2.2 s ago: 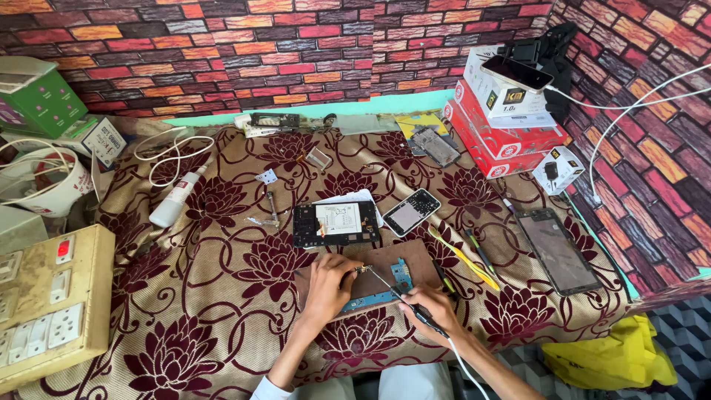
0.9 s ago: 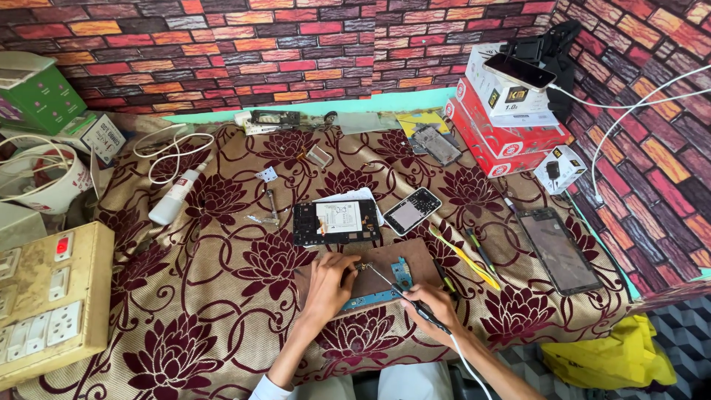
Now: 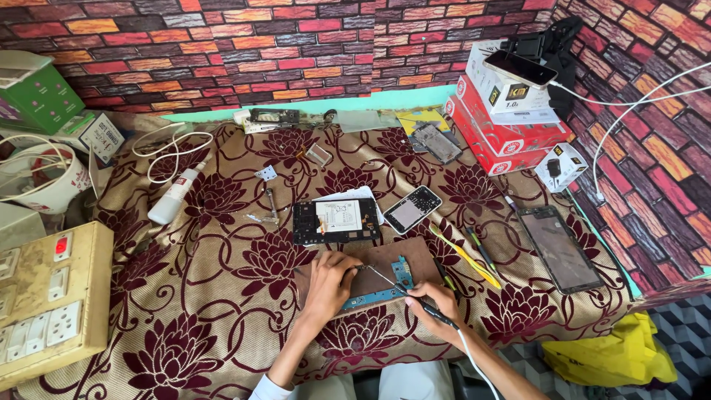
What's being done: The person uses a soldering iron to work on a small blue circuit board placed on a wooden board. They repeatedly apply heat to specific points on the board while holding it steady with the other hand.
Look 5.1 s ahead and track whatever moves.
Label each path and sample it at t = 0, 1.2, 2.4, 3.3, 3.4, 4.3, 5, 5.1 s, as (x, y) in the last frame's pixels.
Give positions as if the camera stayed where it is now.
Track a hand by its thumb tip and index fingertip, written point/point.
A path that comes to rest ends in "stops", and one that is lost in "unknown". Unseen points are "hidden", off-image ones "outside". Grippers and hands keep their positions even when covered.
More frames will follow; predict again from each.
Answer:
black soldering iron with white cord: (420, 302) (407, 313) stops
right hand: (409, 302)/(413, 299) (402, 310)/(399, 306) stops

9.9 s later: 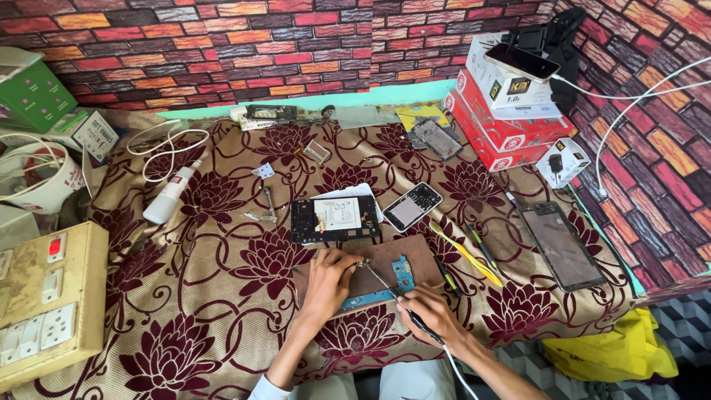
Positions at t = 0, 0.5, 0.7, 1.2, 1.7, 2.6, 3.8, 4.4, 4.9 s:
black soldering iron with white cord: (408, 311) (407, 311) (407, 311) (409, 309) (410, 309) (410, 308) (445, 300) (424, 310) (413, 311)
left hand: (352, 269)/(361, 259) (353, 269)/(359, 259) (353, 269)/(358, 260) (353, 270)/(358, 261) (353, 270)/(358, 262) (352, 270)/(357, 263) (347, 316)/(343, 245) (347, 318)/(331, 253) (347, 311)/(333, 257)
right hand: (401, 309)/(401, 307) (399, 309)/(401, 307) (401, 309)/(400, 307) (401, 306)/(403, 305) (402, 307)/(407, 307) (403, 305)/(406, 306) (427, 287)/(430, 290) (412, 301)/(417, 301) (397, 304)/(400, 305)

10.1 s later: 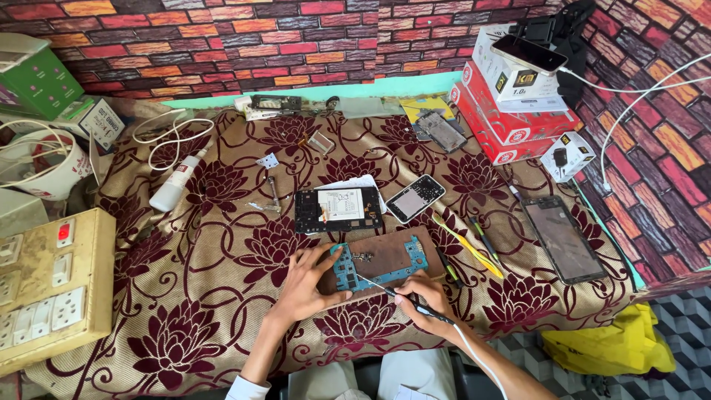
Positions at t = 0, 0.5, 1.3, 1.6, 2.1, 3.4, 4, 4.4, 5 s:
black soldering iron with white cord: (413, 303) (412, 304) (411, 304) (411, 303) (412, 303) (406, 294) (402, 294) stops
right hand: (397, 300)/(399, 298) (397, 300)/(400, 298) (396, 300)/(398, 296) (395, 300)/(399, 297) (395, 300)/(398, 299) (392, 289)/(395, 288) (387, 290)/(390, 287) stops

